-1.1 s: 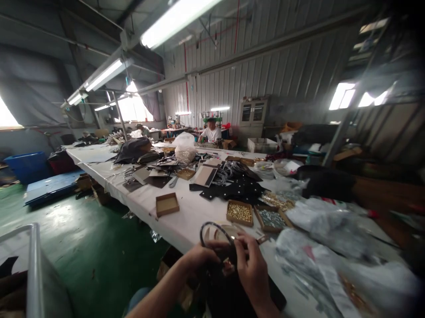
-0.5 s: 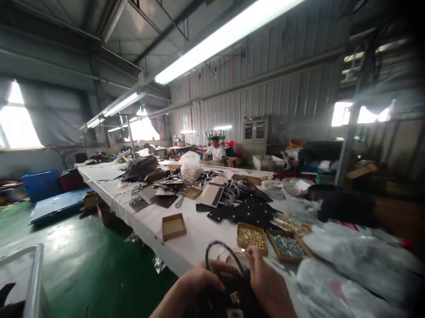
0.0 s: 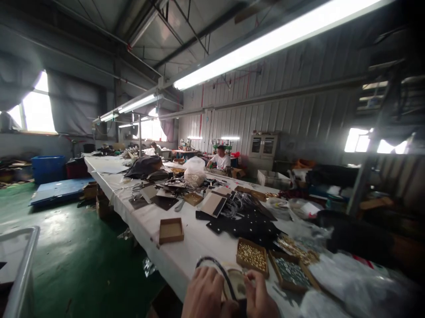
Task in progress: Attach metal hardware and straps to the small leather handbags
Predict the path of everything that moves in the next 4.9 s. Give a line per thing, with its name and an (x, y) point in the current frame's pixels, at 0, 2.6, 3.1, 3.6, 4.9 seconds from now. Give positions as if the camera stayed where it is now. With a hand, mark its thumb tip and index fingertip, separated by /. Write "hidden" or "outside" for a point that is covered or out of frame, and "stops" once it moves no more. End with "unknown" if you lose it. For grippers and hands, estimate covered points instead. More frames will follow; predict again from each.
dark leather handbag panel with handle and beige backing: (229, 309) outside outside outside outside
left hand: (231, 304)/(225, 283) outside outside outside outside
right hand: (248, 276)/(247, 279) outside outside outside outside

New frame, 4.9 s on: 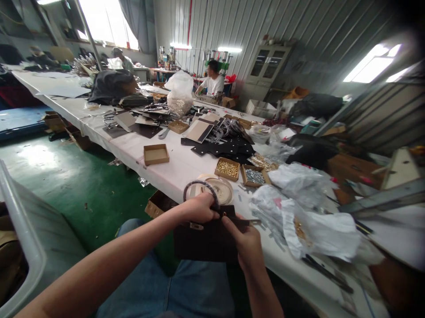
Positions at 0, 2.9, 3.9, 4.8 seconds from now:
dark leather handbag panel with handle and beige backing: (207, 237) (206, 230) (202, 224) (202, 232)
left hand: (218, 218)/(218, 211) (189, 219)/(189, 212) (184, 214)/(187, 209) unknown
right hand: (225, 217)/(229, 206) (228, 207)/(228, 204) (190, 250)/(196, 227) (194, 242)/(201, 224)

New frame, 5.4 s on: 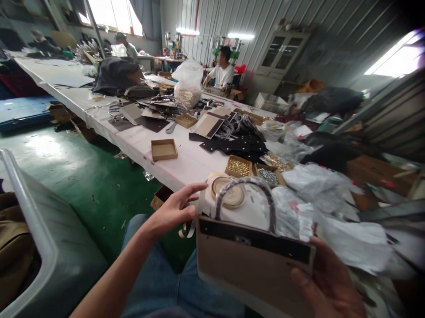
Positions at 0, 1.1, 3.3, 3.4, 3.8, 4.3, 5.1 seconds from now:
dark leather handbag panel with handle and beige backing: (254, 263) (232, 202) (233, 202) (232, 202) (231, 202) (232, 203) (223, 203)
small silver backing plate: hidden hidden hidden hidden hidden (295, 247) (218, 182)
left hand: (203, 213)/(210, 189) (218, 183)/(211, 187) (224, 186)/(214, 185) (223, 185)/(213, 186) (222, 184)/(211, 186) (217, 184)/(212, 189) (212, 185)/(206, 186)
right hand: (293, 262)/(309, 242) (248, 189)/(249, 182) unknown

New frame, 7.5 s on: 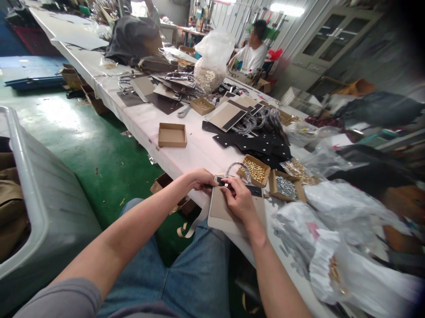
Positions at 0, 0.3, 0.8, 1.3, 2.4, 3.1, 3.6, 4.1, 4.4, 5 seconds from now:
dark leather handbag panel with handle and beige backing: (232, 209) (232, 210) (229, 209) (229, 215) (223, 212) (216, 208) (219, 204) (217, 206) (216, 204) (226, 206)

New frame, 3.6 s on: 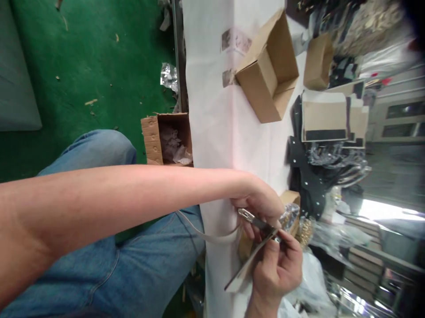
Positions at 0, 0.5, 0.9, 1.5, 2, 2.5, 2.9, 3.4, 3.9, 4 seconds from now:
dark leather handbag panel with handle and beige backing: (252, 258) (248, 259) (254, 266) (280, 298) (291, 314) (293, 315) (291, 315) (288, 307) stops
small silver backing plate: (277, 238) (276, 238) (285, 245) (304, 259) (321, 279) (320, 280) (316, 277) hidden hidden hidden
left hand: (272, 239)/(277, 238) (291, 244)/(281, 234) (291, 253)/(280, 241) (304, 264)/(301, 262) (305, 270)/(291, 256) (318, 283)/(299, 258) (307, 270)/(310, 270) (301, 265)/(295, 258) (306, 272)/(299, 264) (304, 268)/(293, 259)
right hand: (271, 240)/(279, 231) (271, 239)/(279, 230) (275, 242)/(282, 233) (293, 261)/(302, 248) (312, 281)/(318, 270) (315, 282)/(317, 271) (311, 277)/(313, 268) (338, 292)/(327, 267) (317, 279)/(307, 264) (319, 279)/(310, 264)

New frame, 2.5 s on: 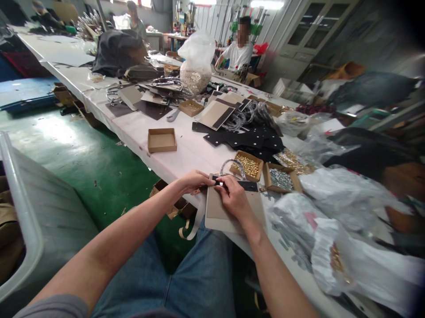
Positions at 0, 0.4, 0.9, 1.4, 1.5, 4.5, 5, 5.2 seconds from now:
right hand: (219, 186)/(216, 182) (218, 186)/(216, 182) (227, 181)/(223, 177) (219, 184)/(218, 183) (219, 183)/(218, 182) unknown

